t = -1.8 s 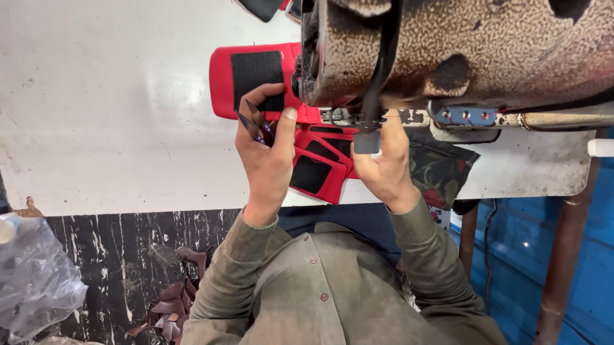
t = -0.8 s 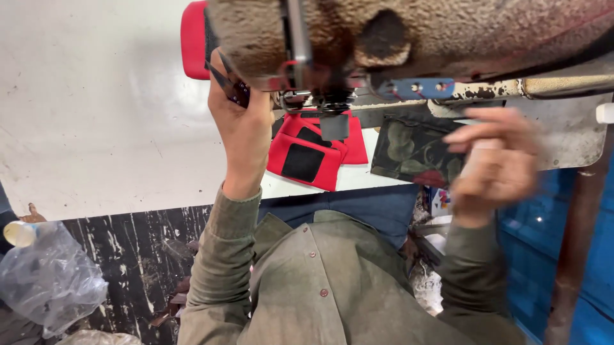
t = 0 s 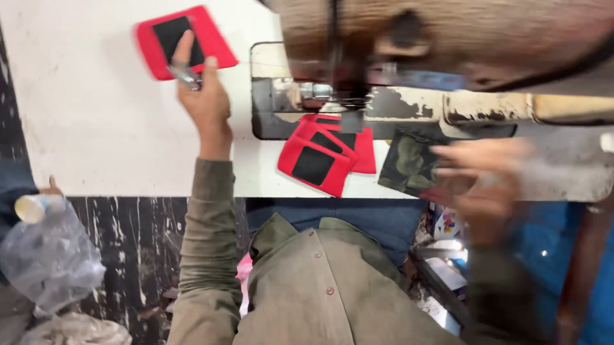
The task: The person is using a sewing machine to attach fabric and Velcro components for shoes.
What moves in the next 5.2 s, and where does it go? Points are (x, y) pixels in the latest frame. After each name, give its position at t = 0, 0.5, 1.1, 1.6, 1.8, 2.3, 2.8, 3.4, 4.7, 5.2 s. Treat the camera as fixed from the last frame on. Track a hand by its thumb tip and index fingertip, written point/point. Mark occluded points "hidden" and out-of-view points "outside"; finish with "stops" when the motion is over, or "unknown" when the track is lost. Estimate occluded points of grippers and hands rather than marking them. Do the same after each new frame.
red fabric piece with black Velcro patch: (180, 42) (262, 16) stops
red fabric piece with black Velcro patch: (313, 165) (320, 166) (332, 177) (267, 70) (270, 67) (265, 62) (262, 53) (262, 47) (294, 156) (283, 142)
metal thread snips: (186, 76) (290, 192) (295, 212) (262, 120) (264, 116) (260, 108) (260, 92) (233, 78) (235, 130) (229, 110)
left hand: (213, 64)/(193, 40) (307, 182)/(292, 155) (321, 207)/(291, 169) (294, 98)/(282, 84) (295, 95)/(286, 83) (291, 89)/(286, 76) (291, 73)/(287, 66) (224, 72)/(251, 46) (274, 127)/(272, 91) (263, 101)/(272, 90)
right hand: (375, 178)/(390, 148) (319, 175)/(333, 153) (333, 181)/(331, 161) (367, 122)/(367, 99) (334, 129)/(329, 99) (335, 127)/(319, 96) (347, 126)/(349, 111) (343, 64)/(339, 46) (308, 163)/(299, 171) (306, 153)/(293, 179)

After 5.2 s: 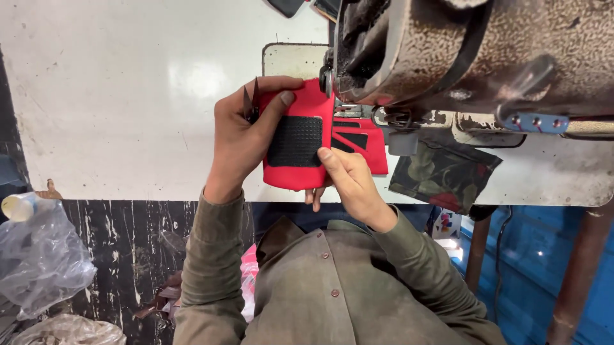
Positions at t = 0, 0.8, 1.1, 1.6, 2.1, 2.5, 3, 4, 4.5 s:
red fabric piece with black Velcro patch: (297, 138) (295, 133) (310, 141) (361, 132) (358, 121) (339, 106) (325, 27) (291, 42) (275, 103)
metal thread snips: (251, 105) (251, 100) (246, 109) (291, 166) (290, 146) (286, 111) (285, 88) (279, 102) (280, 158)
left hand: (288, 96)/(297, 85) (284, 88)/(294, 76) (283, 101)/(291, 85) (320, 154)/(309, 119) (319, 132)/(312, 97) (318, 103)/(315, 69) (312, 80)/(314, 48) (310, 84)/(311, 71) (307, 143)/(298, 113)
right hand: (327, 150)/(312, 176) (326, 147)/(309, 169) (347, 147)/(335, 160) (373, 160)/(381, 135) (376, 140)/(387, 127) (380, 120)/(383, 111) (378, 113)/(378, 102) (353, 126)/(338, 95) (349, 125)/(344, 102)

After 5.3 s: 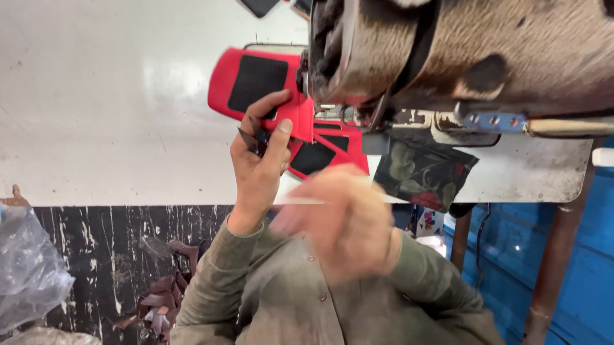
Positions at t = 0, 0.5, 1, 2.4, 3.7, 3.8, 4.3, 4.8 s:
red fabric piece with black Velcro patch: (259, 88) (249, 82) (256, 80) (253, 59) (339, 145) (339, 145) (341, 140) (340, 131)
metal thread snips: (255, 140) (251, 138) (260, 136) (258, 105) (270, 132) (269, 135) (269, 136) (265, 155)
left hand: (286, 125)/(286, 98) (288, 122)/(281, 96) (293, 120)/(284, 94) (293, 89)/(284, 68) (302, 119)/(301, 98) (300, 119)/(299, 96) (296, 122)/(296, 101) (294, 144)/(295, 113)
right hand: (324, 196)/(314, 189) (311, 324)/(289, 321) (312, 117)/(316, 106) (336, 98)/(340, 94) (348, 166)/(390, 122) (352, 164)/(389, 128) (357, 159)/(374, 140) (356, 157)/(369, 136)

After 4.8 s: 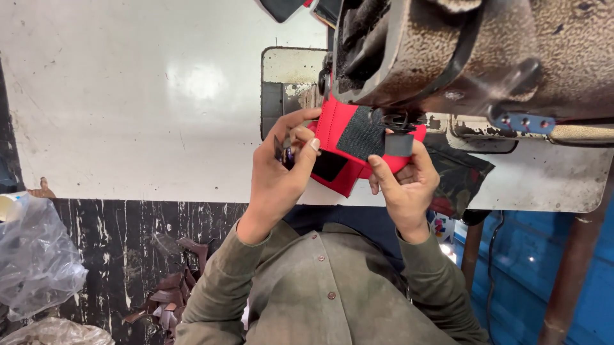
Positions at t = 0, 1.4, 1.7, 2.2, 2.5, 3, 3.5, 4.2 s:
red fabric piece with black Velcro patch: (360, 132) (331, 31) (324, 32) (300, 48) (294, 44) (277, 100) (281, 105) (281, 103)
metal thread snips: (286, 153) (285, 92) (288, 72) (284, 116) (284, 108) (263, 151) (280, 158) (277, 157)
left hand: (315, 144)/(317, 113) (319, 82)/(317, 63) (315, 70)/(315, 34) (315, 99)/(309, 92) (313, 90)/(308, 83) (296, 137)/(293, 120) (308, 140)/(303, 124) (307, 141)/(301, 119)
right hand: (374, 158)/(388, 139) (374, 131)/(390, 104) (403, 113)/(402, 92) (357, 129)/(343, 99) (359, 132)/(344, 102) (358, 134)/(343, 102) (361, 138)/(337, 96) (363, 138)/(339, 96)

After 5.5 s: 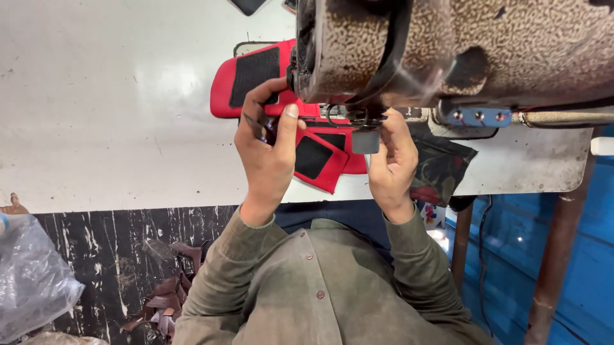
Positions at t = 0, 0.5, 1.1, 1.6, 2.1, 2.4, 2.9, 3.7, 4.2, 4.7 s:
red fabric piece with black Velcro patch: (256, 80) (254, 56) (259, 53) (169, 28) outside stops
red fabric piece with black Velcro patch: (314, 158) (314, 158) (314, 158) (314, 158) (325, 151) (266, 173) (248, 71) (243, 54) (247, 42) (244, 33)
metal thread snips: (263, 128) (257, 94) (256, 94) (165, 85) (245, 189) (280, 223) (257, 124) (252, 103) (250, 85) (245, 77)
left hand: (292, 107)/(284, 84) (288, 81)/(288, 62) (282, 73)/(289, 58) (194, 65)/(185, 49) (258, 167)/(234, 138) (301, 194)/(285, 170) (281, 103)/(280, 78) (278, 82)/(280, 61) (278, 69)/(277, 49) (276, 65)/(278, 53)
right hand: (376, 137)/(372, 117) (375, 148)/(375, 122) (397, 176)/(412, 150) (352, 176)/(366, 138) (321, 181)/(326, 160) (313, 176)/(308, 162) (316, 133)/(308, 100) (325, 129)/(316, 106) (339, 120)/(337, 106) (344, 70)/(342, 53)

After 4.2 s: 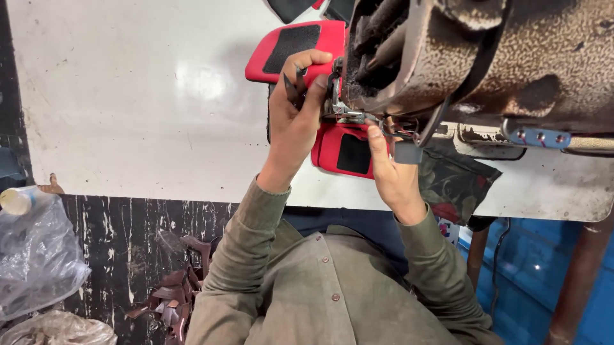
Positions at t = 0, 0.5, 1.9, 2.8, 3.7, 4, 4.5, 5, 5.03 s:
red fabric piece with black Velcro patch: (293, 51) (294, 42) (318, 80) (307, 99) (302, 145) (304, 140) (310, 145) (366, 146) (366, 145)
metal thread snips: (296, 90) (293, 82) (299, 45) (307, 47) (255, 118) (257, 109) (261, 109) (306, 135) (306, 135)
left hand: (324, 78)/(325, 59) (323, 74)/(326, 62) (320, 45)/(309, 27) (321, 39)/(314, 41) (299, 117)/(294, 95) (299, 108)/(293, 89) (299, 107)/(298, 92) (335, 122)/(326, 78) (334, 122)/(325, 78)
right hand: (373, 130)/(370, 117) (377, 84)/(376, 68) outside (355, 62)/(343, 66) (332, 173)/(324, 174) (331, 168)/(323, 171) (342, 174)/(339, 170) (397, 146)/(401, 147) (399, 144)/(402, 143)

